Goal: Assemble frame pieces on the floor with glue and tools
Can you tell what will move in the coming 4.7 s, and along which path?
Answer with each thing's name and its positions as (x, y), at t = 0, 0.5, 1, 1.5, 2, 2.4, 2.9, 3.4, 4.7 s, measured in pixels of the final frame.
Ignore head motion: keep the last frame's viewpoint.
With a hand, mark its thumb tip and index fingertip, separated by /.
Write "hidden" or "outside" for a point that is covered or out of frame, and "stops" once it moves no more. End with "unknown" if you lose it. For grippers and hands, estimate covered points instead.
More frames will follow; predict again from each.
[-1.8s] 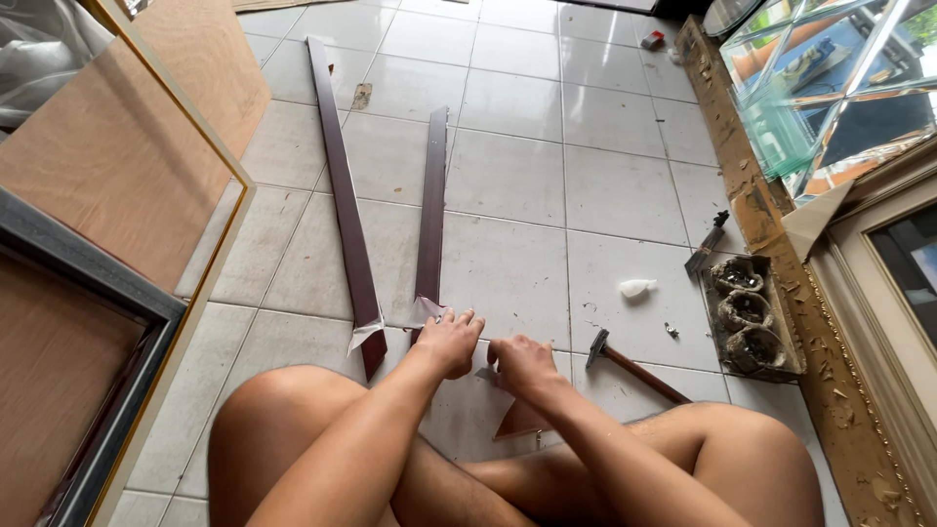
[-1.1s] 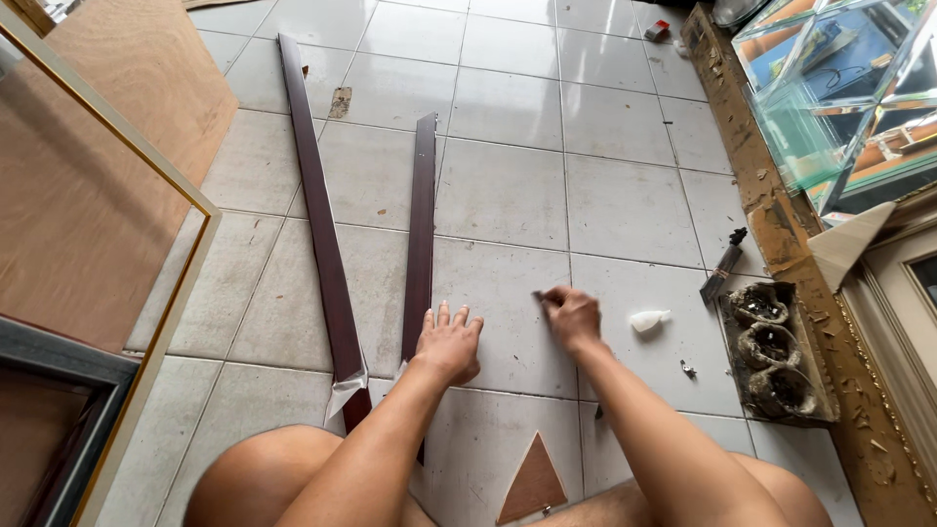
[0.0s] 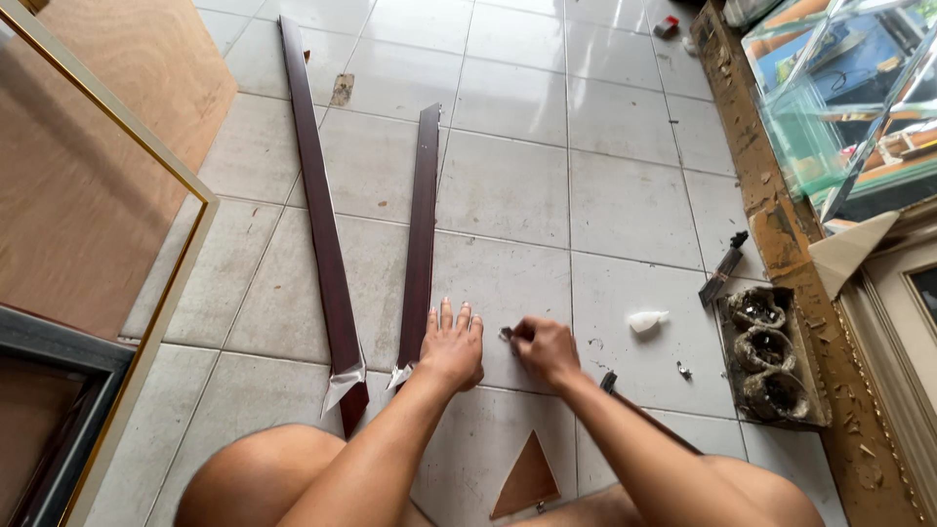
small flat metal blade: (508, 332) (529, 312) (504, 316) (524, 292) (509, 347) (514, 350) (532, 334) (489, 373) (535, 298)
right hand: (512, 339)/(511, 336) (533, 320)/(531, 317) (506, 324)/(505, 320) (530, 299)/(526, 295) (513, 355)/(513, 350) (518, 360)/(517, 355) (533, 344)/(533, 338) (489, 379)/(488, 376) (538, 305)/(535, 302)

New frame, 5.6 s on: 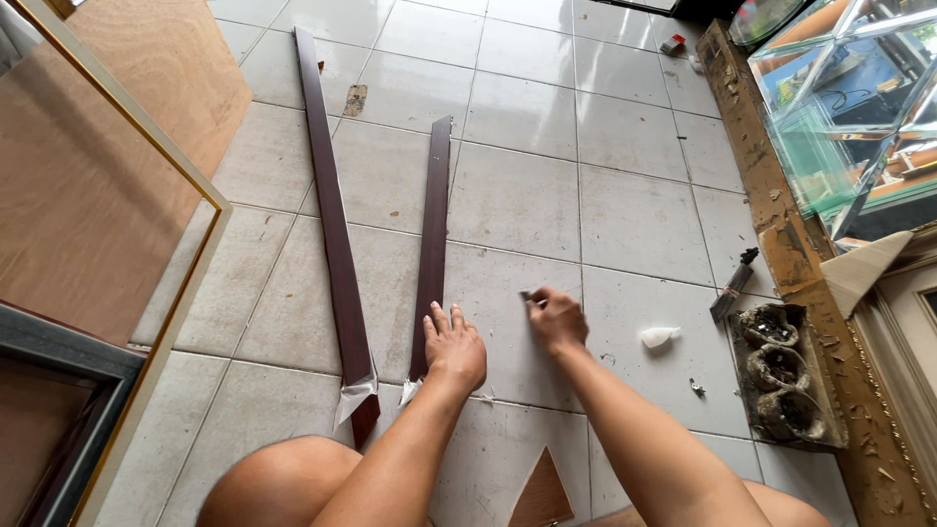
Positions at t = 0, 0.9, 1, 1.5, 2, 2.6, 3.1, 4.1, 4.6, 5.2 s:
small flat metal blade: (527, 297) (504, 353) (469, 412) (532, 354) (564, 437) stops
small white glue bottle: (657, 338) (657, 338) (657, 338) (657, 338) (655, 336) (542, 313) (568, 421) hidden hidden hidden
small translucent glue cap: (675, 332) (675, 332) (675, 332) (675, 332) (620, 317) (545, 297) hidden hidden hidden hidden
left hand: (464, 350)/(462, 322) (464, 352)/(462, 320) (467, 355)/(465, 308) (540, 374)/(530, 368) (520, 351)/(507, 391) (535, 327)/(539, 304) (507, 331)/(503, 315) (537, 364)/(529, 345) outside outside
right hand: (530, 304)/(528, 300) (511, 361)/(504, 359) (469, 415)/(472, 418) (533, 377)/(533, 361) (652, 324)/(661, 343) (533, 316)/(532, 321) (548, 397)/(555, 393) (638, 368)/(621, 407) outside outside

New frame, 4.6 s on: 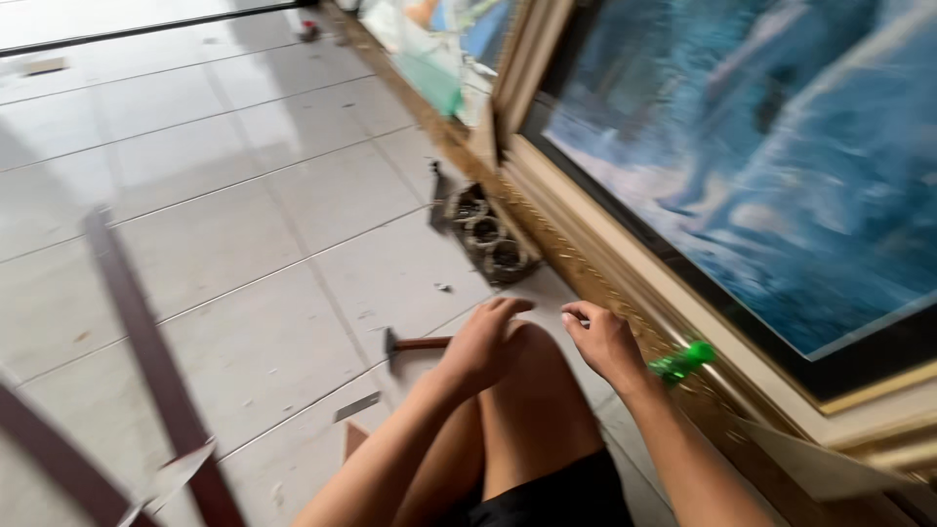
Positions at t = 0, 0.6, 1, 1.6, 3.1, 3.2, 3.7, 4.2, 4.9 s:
small flat metal blade: (356, 407) (356, 407) hidden hidden hidden hidden (492, 265) (484, 265) (482, 272)
small white glue bottle: hidden hidden (398, 300) (283, 422) (272, 415) (286, 401) (478, 278) (482, 298) (483, 293)
small translucent glue cap: hidden hidden hidden (294, 393) hidden (336, 413) stops
left hand: (525, 334)/(532, 308) (597, 331)/(577, 311) (413, 300)/(391, 260) (304, 417)/(312, 414) (290, 408)/(285, 397) (298, 389)/(296, 380) (482, 270)/(480, 273) (484, 291)/(480, 293) (488, 283)/(487, 287)
right hand: (568, 317)/(564, 310) (584, 316)/(565, 315) (399, 296)/(385, 269) (276, 400)/(303, 421) (353, 425)/(348, 418) (363, 394)/(358, 390) (499, 267)/(498, 254) (493, 271)/(486, 263) (488, 274)/(481, 269)

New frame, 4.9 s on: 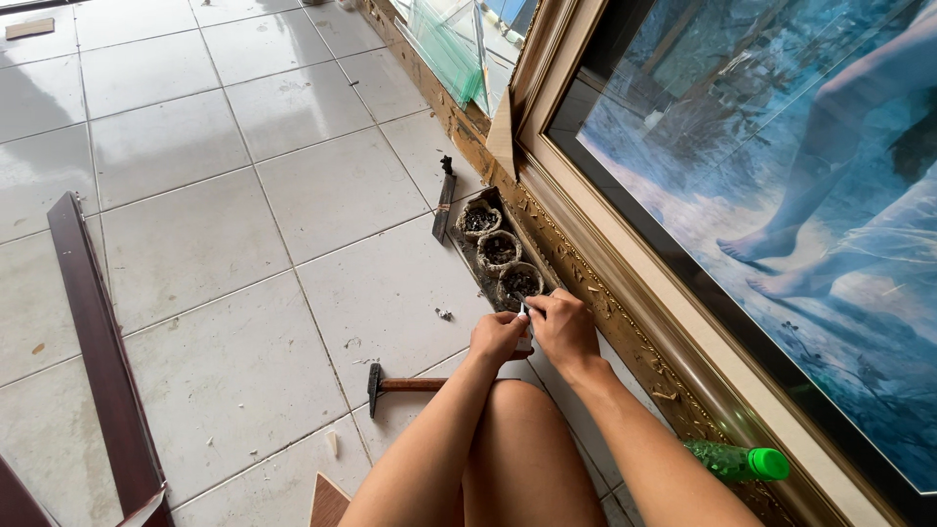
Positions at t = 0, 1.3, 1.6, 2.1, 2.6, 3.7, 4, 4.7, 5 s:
small flat metal blade: (526, 305) hidden (527, 310) (539, 327) (551, 345) (535, 309) (551, 303) stops
left hand: (530, 317)/(529, 319) (534, 322)/(532, 322) (530, 324)/(525, 323) (536, 331)/(532, 327) (535, 324)/(534, 323) (541, 327)/(538, 330) (538, 325)/(536, 329) (538, 324)/(535, 327) (548, 330)/(545, 329)
right hand: (532, 309)/(525, 300) (524, 306)/(516, 300) (537, 318)/(530, 310) (565, 359)/(565, 354) (561, 354)/(561, 342) (541, 317)/(536, 306) (543, 319)/(537, 309) (540, 319)/(536, 311) (531, 309)/(527, 301)

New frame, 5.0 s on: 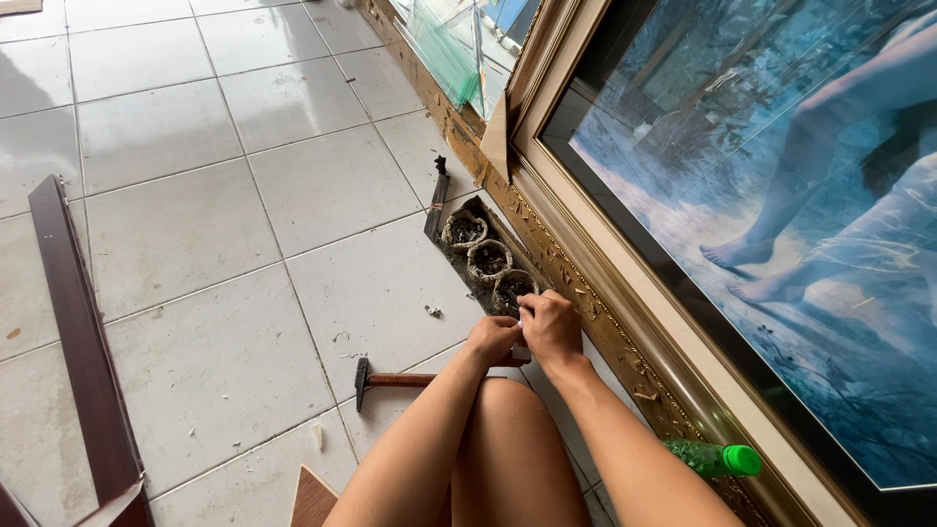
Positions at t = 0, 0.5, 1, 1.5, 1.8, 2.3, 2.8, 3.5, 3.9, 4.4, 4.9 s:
long dark red frame strip: (15, 505) (15, 505) (15, 505) (15, 505) (15, 505) (15, 505) (15, 505) (15, 505) outside outside outside
short dark red frame strip: (86, 347) (86, 347) (86, 347) (86, 347) (86, 347) (86, 347) (86, 347) (86, 347) (94, 359) (249, 263) (279, 236)
small flat metal blade: (545, 299) (547, 296) (548, 294) (547, 294) hidden hidden hidden (563, 352) stops
small white glue bottle: (521, 344) (522, 345) (525, 339) (526, 338) (525, 337) (519, 337) (475, 333) (492, 333) stops
left hand: (538, 330)/(535, 328) (538, 329)/(532, 329) (535, 319)/(531, 321) (534, 318)/(532, 321) (532, 323)/(531, 324) (526, 330)/(521, 325) (479, 342)/(480, 323) (106, 474)/(56, 462) (145, 506)/(140, 458) (203, 471)/(200, 419) (249, 425)/(227, 378)
right hand: (522, 308)/(519, 300) (526, 311)/(523, 303) (533, 311)/(529, 303) (534, 311)/(529, 303) (536, 312)/(528, 307) (553, 368)/(550, 361) (500, 340)/(496, 324) (183, 498)/(180, 474) (162, 480)/(162, 465) (244, 384)/(236, 363) (260, 344)/(257, 321)

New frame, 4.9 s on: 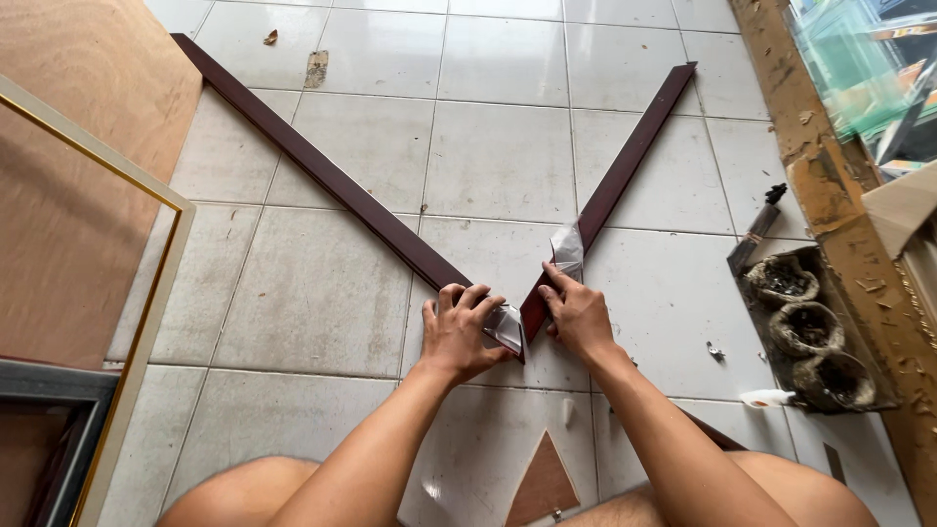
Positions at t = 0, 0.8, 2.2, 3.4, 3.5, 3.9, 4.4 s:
long dark red frame strip: (340, 187) (357, 133) (330, 154) stops
left hand: (506, 355)/(502, 304) (505, 308)/(504, 292) (499, 320)/(499, 280) (503, 323)/(504, 286) stops
right hand: (543, 289)/(542, 265) (546, 272)/(535, 257) (523, 281)/(516, 263) (527, 291)/(524, 268) (526, 290)/(524, 267) (524, 289)/(522, 267) (513, 300)/(514, 267)

